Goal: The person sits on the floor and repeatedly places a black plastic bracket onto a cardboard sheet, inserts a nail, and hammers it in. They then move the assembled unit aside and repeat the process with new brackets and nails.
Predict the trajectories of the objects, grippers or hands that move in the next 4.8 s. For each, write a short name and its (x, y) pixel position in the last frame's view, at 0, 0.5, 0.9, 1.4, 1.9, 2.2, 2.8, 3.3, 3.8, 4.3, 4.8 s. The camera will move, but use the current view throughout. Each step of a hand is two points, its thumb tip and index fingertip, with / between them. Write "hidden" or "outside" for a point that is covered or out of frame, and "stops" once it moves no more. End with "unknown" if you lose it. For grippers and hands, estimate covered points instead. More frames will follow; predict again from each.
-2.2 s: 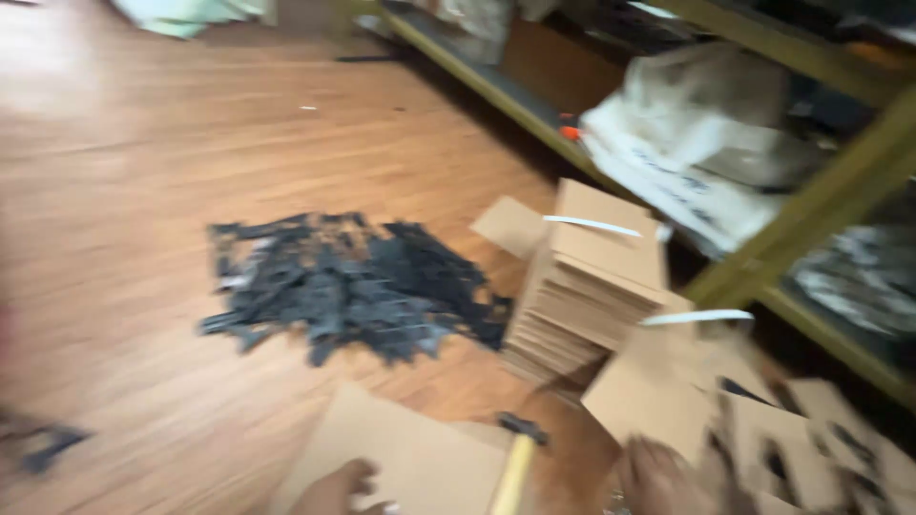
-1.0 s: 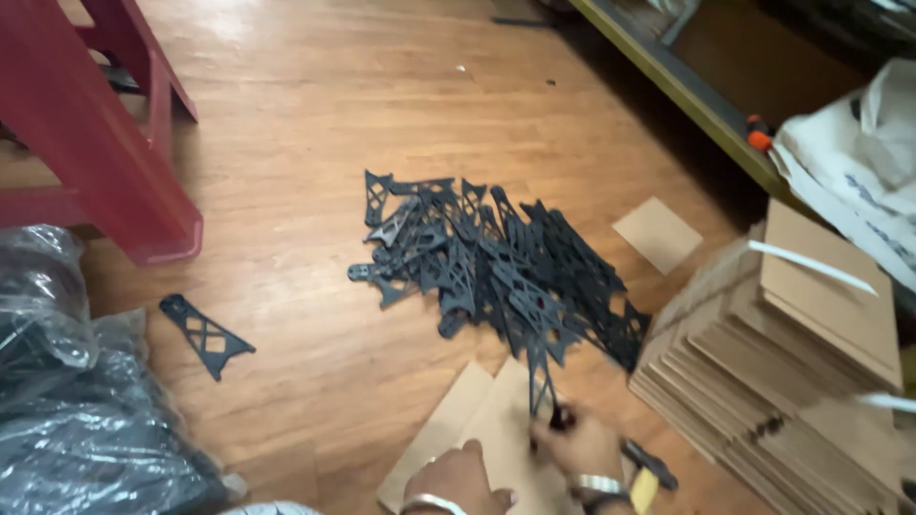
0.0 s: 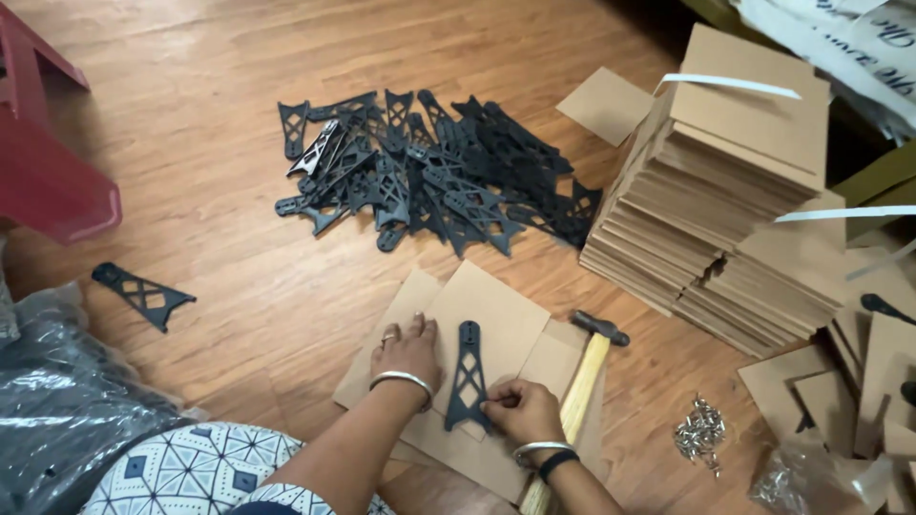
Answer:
small silver nail: hidden hidden hidden hidden hidden hidden hidden (531, 363) (463, 322) (456, 324) (463, 330)
left hand: (441, 381)/(429, 319) (458, 386)/(425, 316) (459, 387)/(424, 315) (466, 376)/(423, 316) (467, 378)/(423, 319) (467, 380)/(422, 319) (465, 381)/(425, 320) (461, 379)/(423, 319) (457, 377)/(423, 320) (455, 376)/(421, 320) (462, 377)/(426, 320)
right hand: (485, 407)/(489, 399) (485, 403)/(490, 398) (485, 402)/(490, 397) (484, 402)/(489, 397) (657, 397)/(667, 390) (683, 429)/(693, 418) (674, 416)/(681, 415) (544, 362)/(546, 367) (468, 317)/(473, 322) (462, 319)/(469, 324) (488, 317)/(504, 325)

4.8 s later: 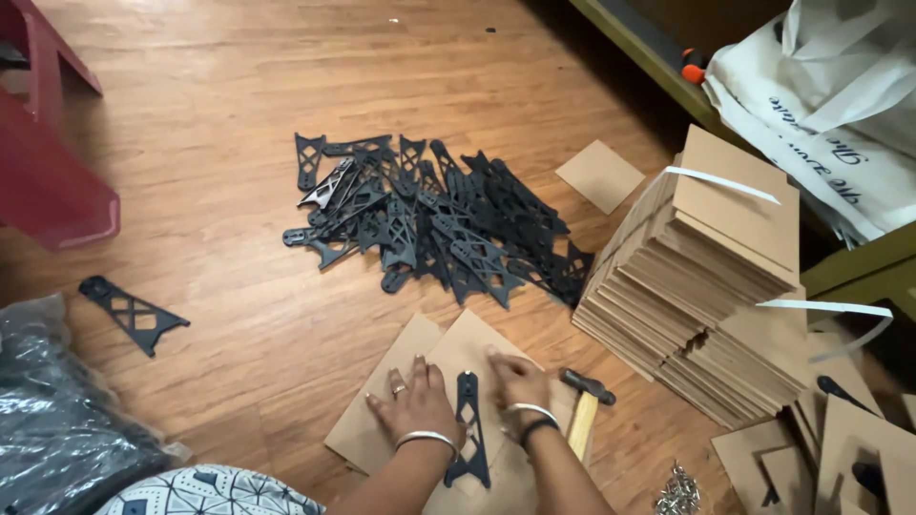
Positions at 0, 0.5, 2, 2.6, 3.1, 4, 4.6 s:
wooden-handled hammer: (578, 436) (597, 447) (565, 401) (531, 410) stops
small silver nail: hidden hidden hidden hidden hidden (488, 397) (473, 386)
left hand: (461, 423)/(429, 360) (462, 426)/(429, 362) (457, 422)/(426, 359) (465, 425)/(428, 359) (463, 428)/(425, 362) (459, 425)/(429, 363) (448, 406)/(429, 361)
right hand: (488, 362)/(501, 372) (580, 489)/(588, 492) (550, 450)/(545, 445) (603, 474)/(610, 473) (650, 498)/(662, 501) (497, 393)/(497, 389) (475, 382)/(478, 389)

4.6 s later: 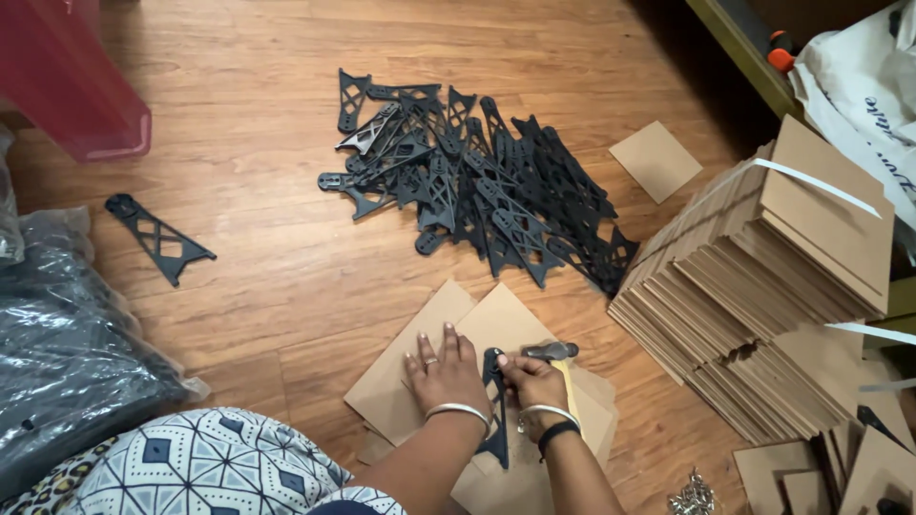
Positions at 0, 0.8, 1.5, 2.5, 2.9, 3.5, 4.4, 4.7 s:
wooden-handled hammer: (567, 398) (567, 398) (567, 411) (564, 394) (564, 394) (561, 392) (545, 407) (623, 415)
small silver nail: (499, 362) (493, 363) (509, 380) (496, 364) stops
left hand: (473, 378)/(458, 330) (475, 376)/(457, 330) (484, 398)/(455, 330) (468, 377)/(455, 331) (469, 382)/(456, 331) (474, 385)/(456, 328) (487, 397)/(457, 325) (482, 394)/(455, 324)
right hand: (500, 358)/(501, 365) (493, 359)/(496, 363) (553, 429)/(579, 419) (501, 361)/(505, 369) (499, 362)/(499, 365) (547, 394)/(571, 386) (532, 464)/(547, 447) (572, 447)/(592, 432)

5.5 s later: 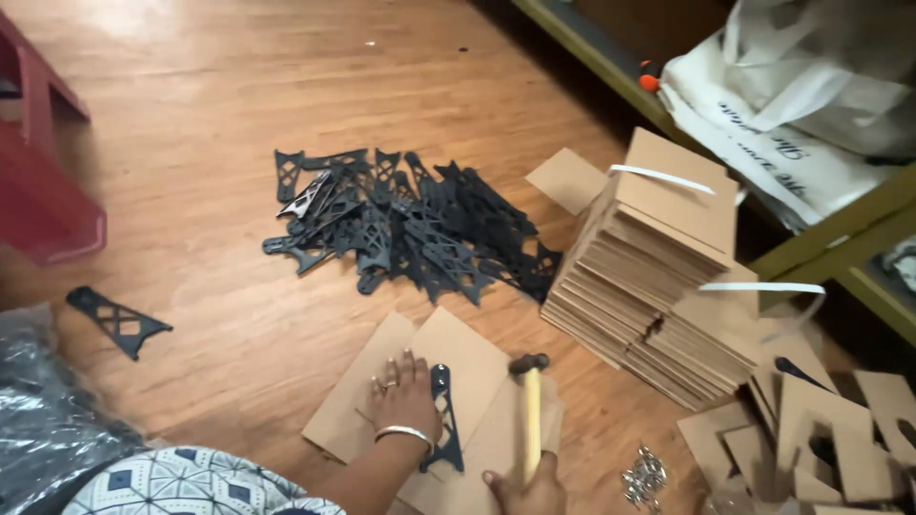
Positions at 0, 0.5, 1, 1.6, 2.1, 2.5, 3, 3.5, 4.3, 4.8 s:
wooden-handled hammer: (532, 426) (533, 435) (538, 435) (505, 397) (525, 392) (542, 396) (552, 444) (562, 457) stops
brown cardboard sheet: (445, 386) (436, 398) (457, 400) (451, 386) (451, 386) (451, 386) (452, 398) (749, 424) (857, 468) (857, 468)
black plastic bracket: (442, 418) (437, 422) hidden hidden hidden hidden hidden (776, 456) (864, 497) (864, 497)
brown cardboard sheet: hidden hidden hidden hidden hidden hidden hidden (715, 323) (721, 339) (497, 396)
left hand: (442, 415)/(416, 358) (467, 433)/(457, 399) (424, 392)/(415, 355) (452, 444)/(417, 355) (450, 445)/(414, 356) (453, 443)/(417, 354) (452, 437)/(409, 352) (378, 411)/(355, 370) (386, 438)/(393, 417) (419, 420)/(399, 388)
right hand: (501, 473)/(540, 456) (489, 487)/(536, 465) (497, 480)/(541, 460) (514, 447)/(518, 438) (512, 451)/(525, 440) (488, 470)/(500, 469) (504, 445)/(512, 446) (737, 460)/(748, 459) (692, 375)/(704, 359) (487, 459)/(478, 439)

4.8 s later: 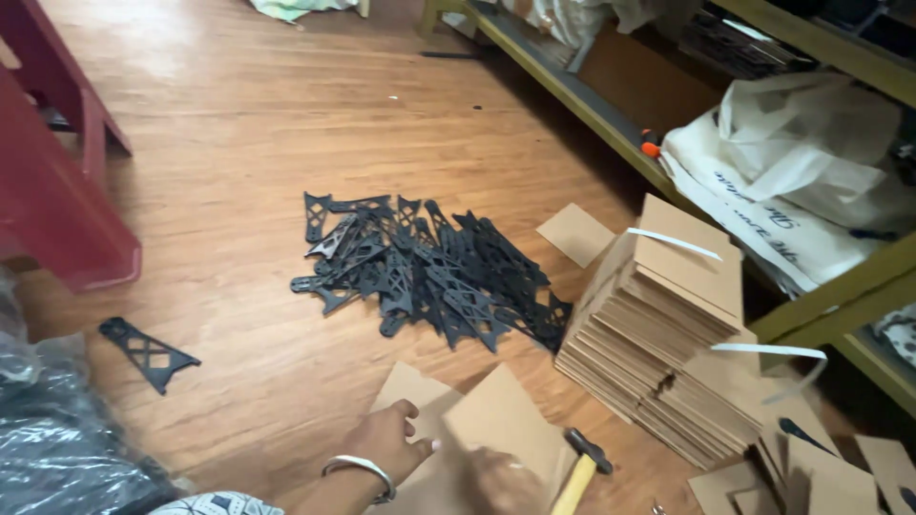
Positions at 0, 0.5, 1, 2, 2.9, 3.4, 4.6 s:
brown cardboard sheet: (504, 426) (445, 406) (466, 419) (468, 426) stops
black plastic bracket: hidden (480, 314) (476, 435) (461, 448) (456, 448) (464, 452) (453, 452)
left hand: (431, 449)/(410, 416) (424, 455)/(405, 427) (445, 465)/(424, 434) (448, 463)/(436, 401) (447, 461)/(432, 402) (461, 448)/(433, 391) (454, 446)/(426, 389)
right hand: (490, 491)/(482, 470) (471, 328)/(493, 300) (495, 459)/(504, 463) (464, 488)/(472, 494) (460, 489)/(468, 495) (463, 494)/(472, 500) (599, 464)/(608, 475)

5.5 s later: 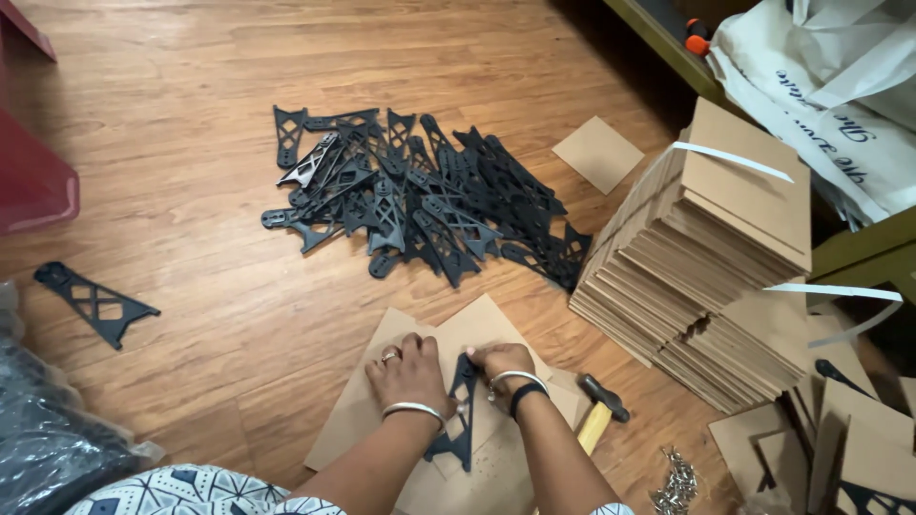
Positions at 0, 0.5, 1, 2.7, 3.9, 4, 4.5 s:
wooden-handled hammer: (588, 436) (588, 436) (588, 436) (550, 409) (521, 400) (526, 410) (542, 466)
left hand: (458, 407)/(427, 346) (459, 407)/(429, 347) (459, 406)/(429, 342) (460, 403)/(430, 332) (450, 394)/(429, 334) (445, 392)/(427, 335) (463, 407)/(432, 339)
right hand: (467, 349)/(470, 357) (467, 348)/(476, 357) (474, 351)/(475, 355) (561, 466)/(566, 456) (511, 437)/(519, 437) (524, 444)/(521, 455) (652, 492)/(661, 487)

